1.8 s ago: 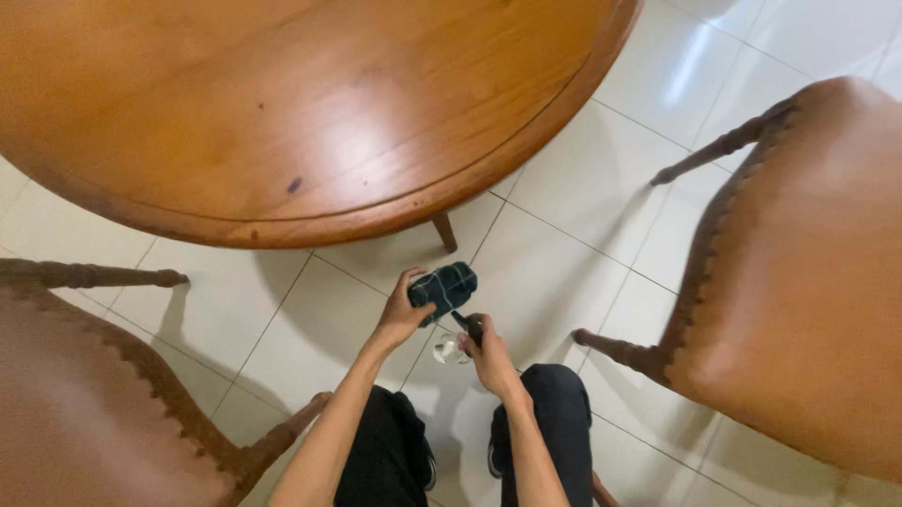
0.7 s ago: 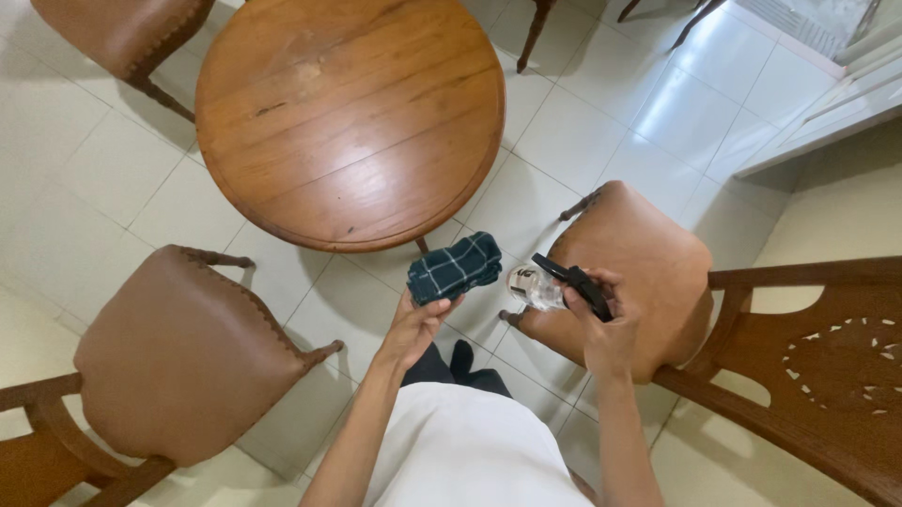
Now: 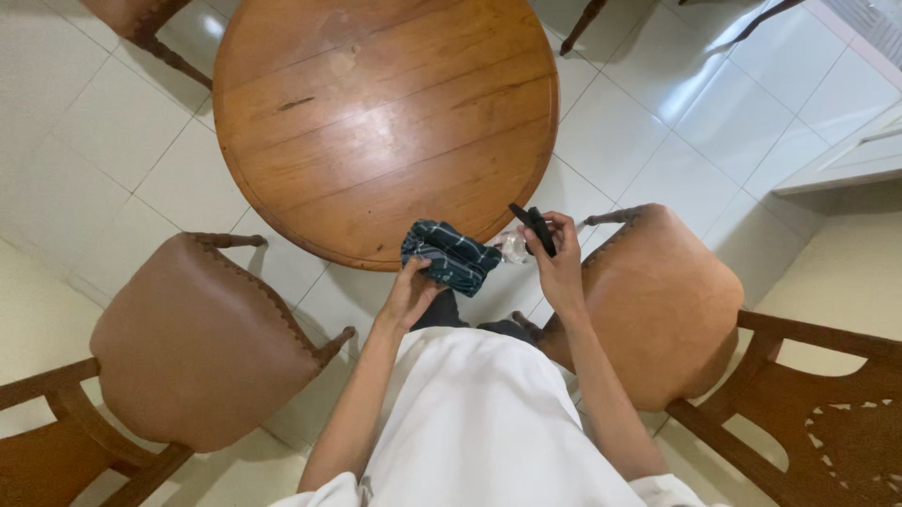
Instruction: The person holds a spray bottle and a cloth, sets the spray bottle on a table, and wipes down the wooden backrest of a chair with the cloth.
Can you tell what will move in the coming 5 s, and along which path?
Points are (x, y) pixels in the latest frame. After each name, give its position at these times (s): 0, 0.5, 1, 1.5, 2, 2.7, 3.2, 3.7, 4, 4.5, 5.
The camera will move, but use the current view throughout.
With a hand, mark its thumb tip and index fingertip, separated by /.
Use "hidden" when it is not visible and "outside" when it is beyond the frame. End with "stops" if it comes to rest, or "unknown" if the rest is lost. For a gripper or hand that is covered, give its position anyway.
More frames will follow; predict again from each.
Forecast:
dark green plaid cloth: (451, 256) (468, 240) (488, 232) (501, 233) (487, 251) (499, 228) (480, 252) (485, 250) (485, 249) (480, 257) (476, 267)
clear spray bottle with black trigger: (523, 239) (530, 193) (531, 175) (539, 162) stops
left hand: (425, 256)/(439, 248) (471, 244)/(442, 226) (482, 232)/(453, 197) (486, 217)/(463, 185) (468, 223)/(448, 193) (456, 240)/(439, 217) (470, 243)/(476, 233) (460, 236)/(474, 232) (465, 232)/(438, 193) (448, 218)/(452, 232) (456, 228)/(452, 247)
right hand: (526, 231)/(538, 217) (518, 194)/(529, 179) (508, 189)/(518, 175) (527, 216)/(525, 216) (510, 243)/(521, 241) (493, 250)/(503, 234) (486, 223)/(504, 203) (508, 211)/(514, 196) (504, 224)/(505, 216) (506, 223)/(505, 234) (504, 221)/(504, 239)

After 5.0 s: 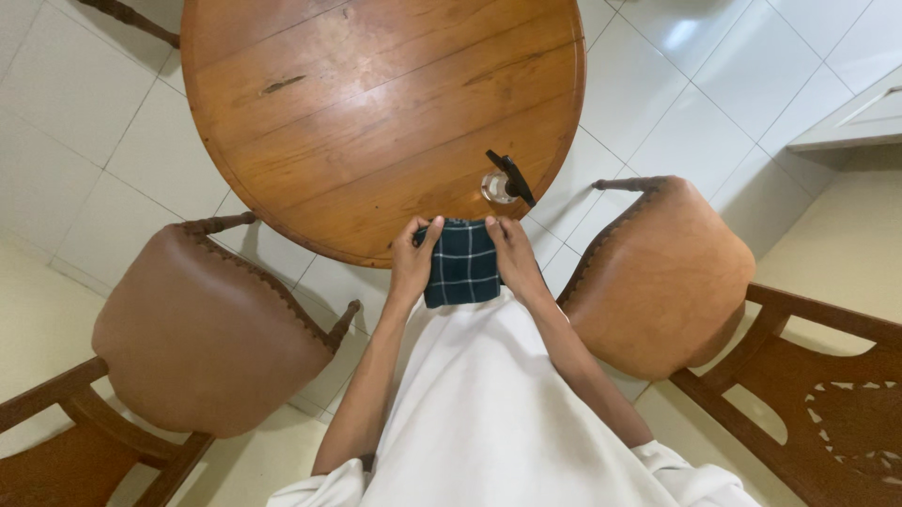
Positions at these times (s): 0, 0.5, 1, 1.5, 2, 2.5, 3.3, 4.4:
dark green plaid cloth: (461, 262) (469, 251) (465, 266) (463, 269) (460, 276) (448, 267) (428, 251) (494, 195)
clear spray bottle with black trigger: (503, 184) (503, 184) (503, 184) (503, 184) (503, 184) (503, 184) (512, 200) (682, 182)
left hand: (439, 222)/(437, 240) (464, 252)/(460, 231) (443, 240)/(432, 207) (441, 239)/(443, 240) (435, 241)/(453, 248) (430, 248)/(441, 246) (421, 253)/(422, 243) (486, 205)/(480, 193)
right hand: (489, 216)/(490, 231) (508, 208)/(499, 210) (483, 232)/(481, 227) (484, 238)/(486, 218) (467, 250)/(474, 228) (471, 246)/(472, 234) (505, 215)/(510, 193) (582, 222)/(592, 213)

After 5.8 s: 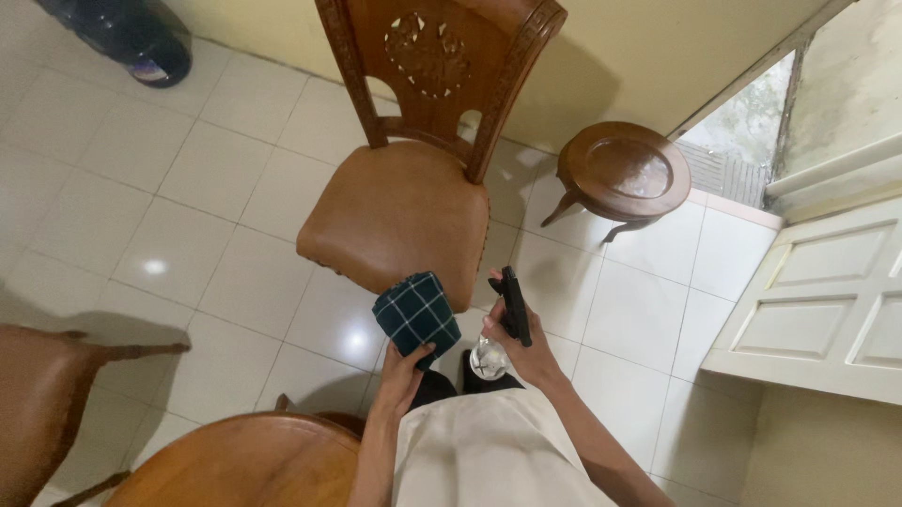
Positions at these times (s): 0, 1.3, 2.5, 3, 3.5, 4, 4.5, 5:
dark green plaid cloth: (417, 318) (340, 130) (383, 65) (384, 62) (359, 91) (309, 58) (317, 83) (319, 101)
clear spray bottle with black trigger: (499, 335) (376, 120) (415, 89) (404, 88) (395, 81) (328, 35) outside (261, 12)
left hand: (432, 344)/(420, 320) (293, 106)/(330, 127) (375, 79)/(365, 60) (385, 81)/(385, 76) (337, 82)/(344, 91) (293, 57)/(301, 58) (295, 78)/(315, 87) (302, 105)/(321, 107)
right hand: (482, 320)/(495, 273) (372, 108)/(393, 92) (407, 85)/(433, 68) (390, 88)/(418, 67) (393, 74)/(412, 64) (345, 49)/(366, 20) outside (291, 15)/(329, 10)

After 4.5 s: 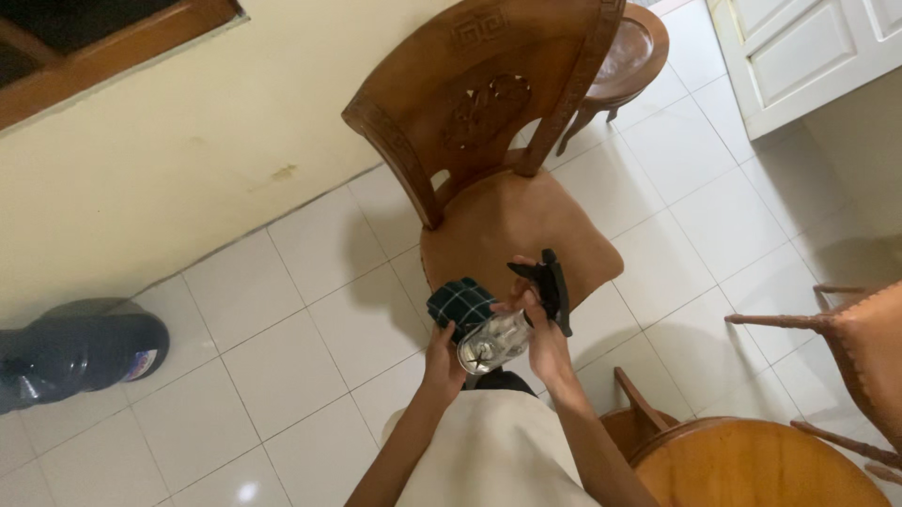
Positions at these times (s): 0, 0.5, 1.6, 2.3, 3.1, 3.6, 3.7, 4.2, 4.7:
dark green plaid cloth: (461, 306) (481, 320) (456, 319) (408, 229) (402, 218) (401, 221) (400, 221) (399, 216) (400, 207)
clear spray bottle with black trigger: (514, 325) (542, 349) (533, 337) (458, 256) (447, 245) (447, 234) (453, 237) (464, 229) (488, 229)
left hand: (451, 322)/(452, 308) (483, 341)/(478, 321) (455, 314)/(442, 306) (405, 248)/(396, 215) (400, 237)/(394, 205) (396, 239)/(386, 207) (395, 238)/(384, 209) (392, 221)/(387, 204) (390, 208)/(386, 197)
right hand: (526, 294)/(516, 266) (543, 321)/(550, 280) (530, 298)/(528, 270) (452, 215)/(450, 207) (437, 195)/(433, 199) (437, 188)/(435, 198) (447, 191)/(444, 206) (458, 187)/(458, 187) (501, 181)/(492, 196)

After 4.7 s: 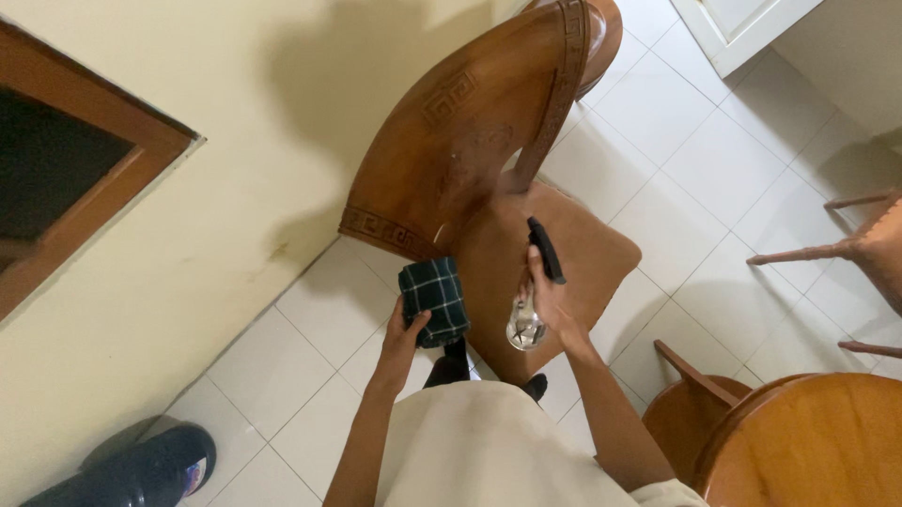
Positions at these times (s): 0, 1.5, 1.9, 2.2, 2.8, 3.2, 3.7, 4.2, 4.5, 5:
dark green plaid cloth: (433, 300) (451, 296) (447, 299) (443, 307) (476, 327) (481, 347) (477, 343) (461, 330) (445, 322) (457, 322)
clear spray bottle with black trigger: (533, 299) (554, 281) (536, 308) (532, 321) (579, 348) (591, 368) (592, 364) (572, 363) (571, 348) (594, 334)
left hand: (428, 311)/(412, 290) (454, 309)/(434, 282) (449, 311)/(429, 287) (449, 318)/(426, 295) (479, 337)/(452, 321) (486, 361)/(456, 343) (479, 354)/(457, 332) (463, 341)/(441, 316) (449, 334)/(429, 311) (460, 336)/(436, 308)
right hand: (531, 249)/(521, 261) (565, 228)/(547, 228) (536, 258)/(526, 263) (520, 284)/(513, 268) (550, 313)/(549, 317) (558, 339)/(553, 333) (569, 325)/(565, 321) (565, 312)/(560, 310) (574, 302)/(564, 304) (607, 286)/(593, 276)

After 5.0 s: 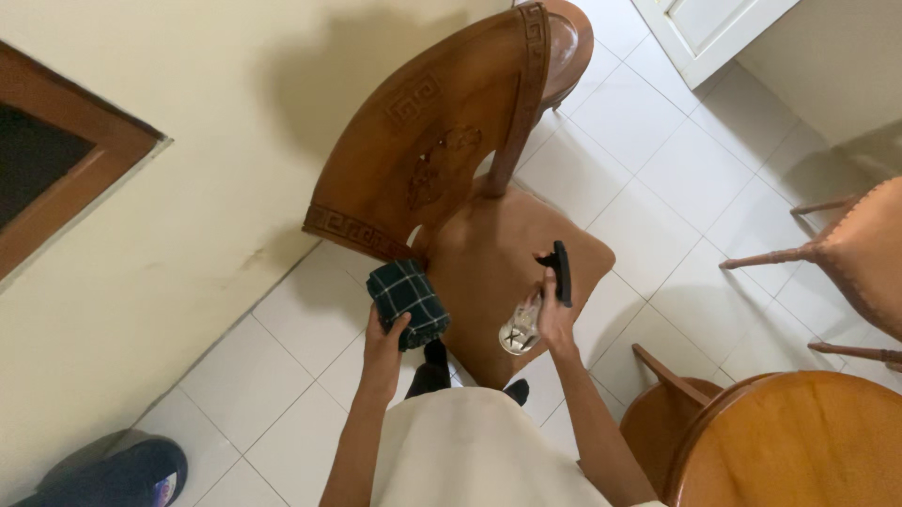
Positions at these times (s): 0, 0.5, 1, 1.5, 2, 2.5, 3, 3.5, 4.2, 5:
dark green plaid cloth: (409, 303) (399, 306) (469, 335) (566, 398) outside outside outside (671, 504) (530, 398) (459, 243)
clear spray bottle with black trigger: (536, 310) (510, 321) (538, 388) (641, 469) outside outside outside outside stops
left hand: (409, 315)/(389, 290) (400, 318)/(384, 294) (470, 354)/(465, 326) (553, 403)/(555, 379) outside/(677, 482) outside/(681, 506) outside/(698, 505) outside/(682, 499) (488, 400)/(487, 363) (348, 233)/(353, 212)
right hand: (551, 265)/(541, 257) (505, 295)/(494, 285) (539, 367)/(546, 342) (676, 464)/(695, 450) outside outside outside outside (558, 405)/(531, 384) (471, 246)/(466, 232)

